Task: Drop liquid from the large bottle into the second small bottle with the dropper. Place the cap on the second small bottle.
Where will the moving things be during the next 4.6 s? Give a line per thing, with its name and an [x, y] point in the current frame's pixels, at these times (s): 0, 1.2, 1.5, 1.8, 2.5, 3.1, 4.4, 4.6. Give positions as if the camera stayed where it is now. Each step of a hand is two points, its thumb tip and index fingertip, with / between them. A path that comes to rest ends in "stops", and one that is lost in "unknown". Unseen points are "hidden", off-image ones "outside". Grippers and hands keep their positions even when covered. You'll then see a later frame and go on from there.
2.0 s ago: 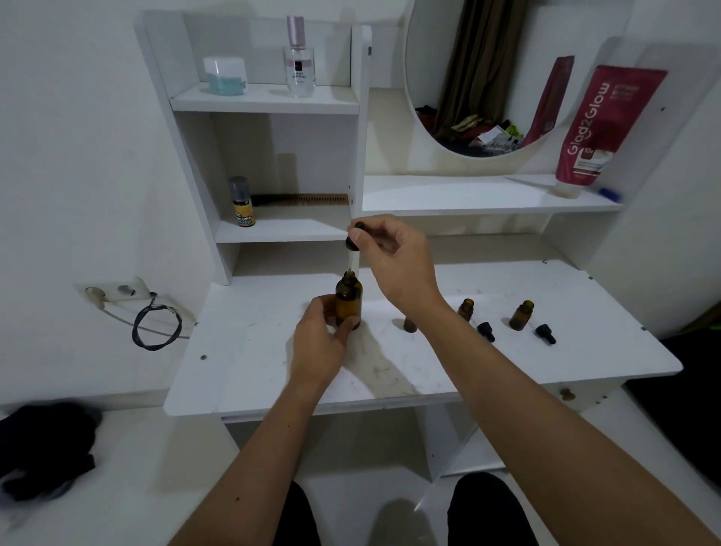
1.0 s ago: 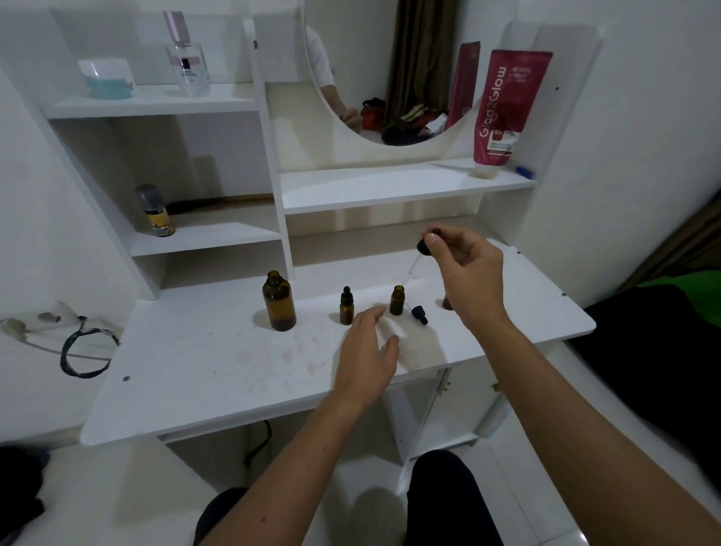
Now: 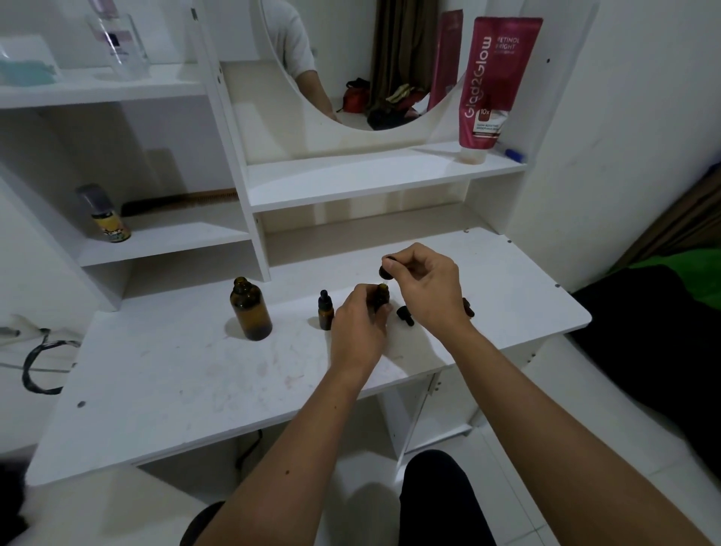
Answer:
large black-capped glass dropper: [386, 271] [392, 250] [368, 249] [297, 236] [234, 256] [241, 283] stops
small black dropper cap: [406, 316] [406, 316] [406, 316] [406, 316] [406, 316] [406, 316] [412, 316] [433, 313]
left hand: [383, 303]/[381, 291] [390, 308]/[368, 289] [366, 333]/[352, 315] [274, 337]/[256, 326] [260, 319]/[236, 304] [260, 321]/[237, 304] [388, 331]/[370, 303] [394, 319]/[373, 291]
right hand: [391, 265]/[389, 268] [396, 243]/[397, 238] [371, 242]/[372, 236] [302, 228]/[304, 220] [230, 248]/[232, 241] [232, 280]/[238, 268] [419, 323]/[424, 321] [441, 317]/[445, 311]

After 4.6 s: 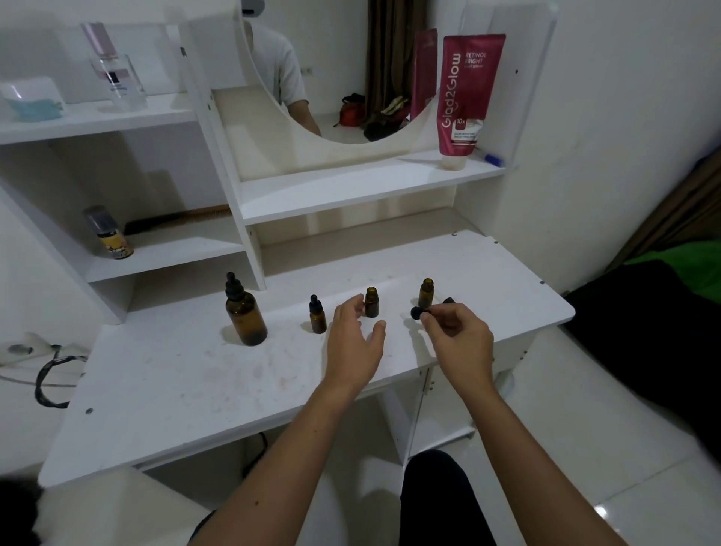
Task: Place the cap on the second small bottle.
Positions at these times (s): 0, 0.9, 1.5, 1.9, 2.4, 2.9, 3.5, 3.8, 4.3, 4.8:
small black dropper cap: [419, 313] [381, 264] [370, 286] stops
left hand: [382, 320]/[362, 295] [370, 307]/[368, 296] stops
right hand: [427, 316]/[430, 311] [391, 261]/[385, 253] [375, 281]/[376, 272] [376, 283]/[371, 276] [374, 288]/[374, 273] [380, 287]/[370, 267] [376, 291]/[371, 272] [380, 289]/[369, 273] [375, 288]/[369, 272] [384, 288]/[368, 269]

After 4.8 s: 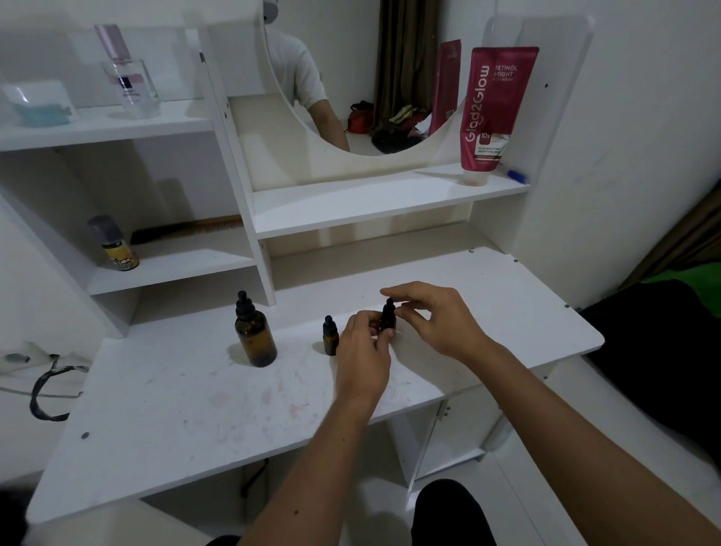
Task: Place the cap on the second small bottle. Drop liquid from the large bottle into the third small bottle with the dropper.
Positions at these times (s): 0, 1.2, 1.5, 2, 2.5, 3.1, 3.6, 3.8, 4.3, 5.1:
large black-capped glass dropper: [244, 306] [244, 306] [244, 306] [245, 309] [247, 309] [295, 240] [472, 267] [493, 263] [472, 271] [468, 273]
left hand: [388, 328]/[384, 318] [387, 342]/[374, 322] [341, 373]/[333, 354] [272, 347]/[246, 324] [272, 345]/[250, 326] [278, 359]/[224, 340] [430, 362]/[410, 340] [458, 342]/[432, 310] [452, 318]/[432, 300] [450, 319]/[443, 309]
right hand: [402, 309]/[386, 289] [401, 310]/[397, 281] [356, 305]/[351, 284] [241, 305]/[242, 287] [244, 300]/[243, 299] [300, 229]/[297, 218] [478, 261]/[476, 252] [501, 258]/[497, 249] [478, 265]/[473, 258] [473, 267]/[470, 270]

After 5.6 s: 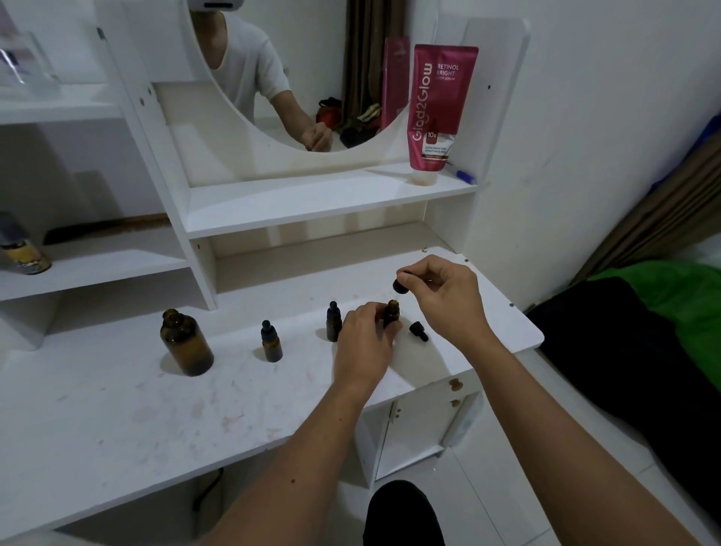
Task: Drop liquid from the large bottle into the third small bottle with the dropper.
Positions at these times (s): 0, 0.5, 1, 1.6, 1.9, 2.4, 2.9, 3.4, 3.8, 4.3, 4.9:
large black-capped glass dropper: [401, 285] [417, 265] [323, 261] [175, 258] [160, 289] [169, 309] [165, 259] [309, 277] [434, 264] [410, 275] [398, 286]
left hand: [395, 318]/[391, 310] [398, 329]/[381, 307] [287, 375]/[285, 357] [187, 362]/[168, 340] [184, 358]/[168, 342] [183, 358]/[171, 340] [186, 359]/[169, 343] [291, 376]/[275, 366] [401, 348]/[378, 316] [394, 318]/[388, 306] [391, 318]/[389, 307]
right hand: [405, 279]/[402, 282] [423, 259]/[419, 251] [332, 253]/[329, 244] [184, 248]/[178, 238] [161, 279]/[158, 269] [169, 297]/[168, 298] [169, 247]/[168, 235] [319, 269]/[316, 257] [443, 258]/[440, 251] [416, 270]/[412, 265] [402, 279]/[399, 279]

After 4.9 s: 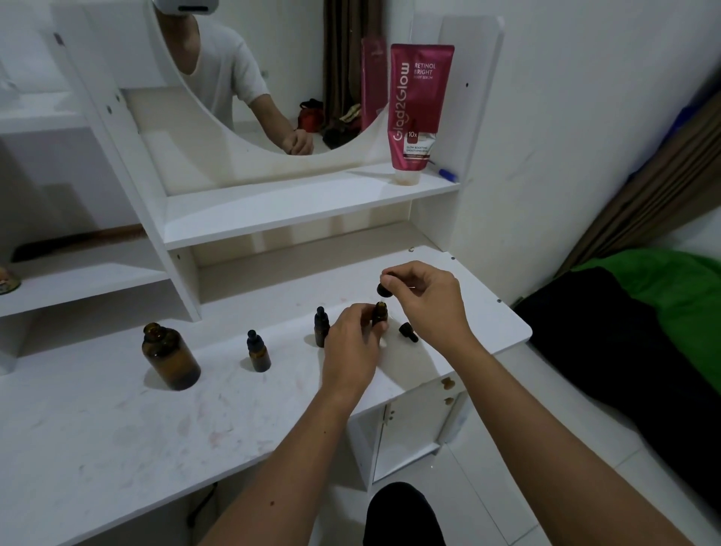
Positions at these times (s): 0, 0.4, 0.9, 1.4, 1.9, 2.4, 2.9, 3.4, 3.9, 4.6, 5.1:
large black-capped glass dropper: [385, 288] [385, 289] [396, 264] [261, 275] [149, 272] [135, 291] [144, 322] [134, 293] [217, 281] [415, 270] [399, 272]
left hand: [380, 321]/[378, 309] [380, 320]/[378, 309] [378, 345]/[363, 324] [235, 390]/[230, 374] [179, 377]/[152, 355] [171, 373]/[152, 355] [171, 373]/[152, 354] [173, 373]/[152, 357] [194, 385]/[162, 376] [391, 336]/[367, 308] [381, 318]/[378, 307]
right hand: [390, 281]/[386, 281] [389, 282]/[387, 284] [400, 258]/[400, 250] [271, 263]/[270, 250] [165, 259]/[161, 249] [145, 278]/[144, 266] [150, 310]/[148, 310] [143, 278]/[144, 266] [234, 269]/[233, 254] [424, 263]/[422, 257] [404, 266]/[402, 261]

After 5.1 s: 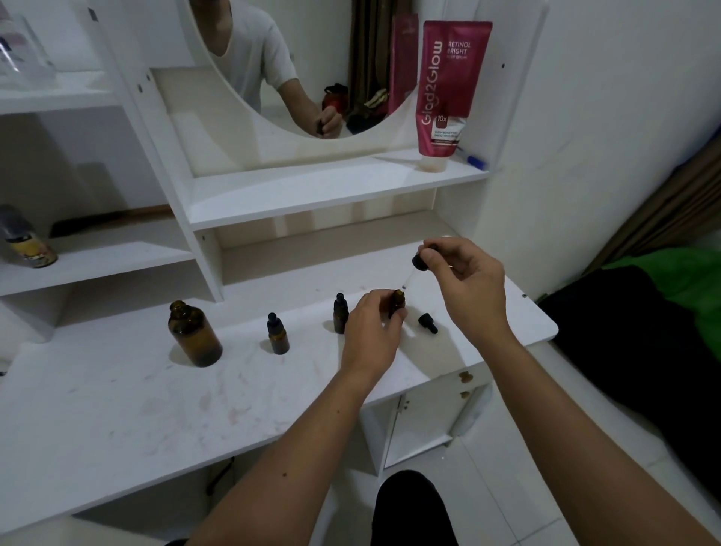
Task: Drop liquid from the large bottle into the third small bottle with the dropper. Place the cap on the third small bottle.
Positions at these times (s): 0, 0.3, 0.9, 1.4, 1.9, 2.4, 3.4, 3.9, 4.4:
large black-capped glass dropper: [421, 261] [402, 278] [404, 275] [407, 268] [339, 247] [173, 245] [163, 287] [172, 305] [172, 305]
left hand: [400, 308]/[397, 297] [400, 307]/[400, 296] [400, 307]/[397, 296] [408, 314]/[386, 289] [342, 370]/[338, 348] [199, 354]/[159, 334] [206, 346]/[182, 326] [209, 346]/[174, 324] [245, 365]/[198, 350]
right hand: [427, 256]/[425, 250] [406, 272]/[403, 270] [406, 269]/[405, 268] [411, 256]/[411, 252] [348, 234]/[349, 225] [180, 234]/[184, 222] [165, 276]/[165, 266] [183, 294]/[188, 278] [364, 298]/[365, 286]

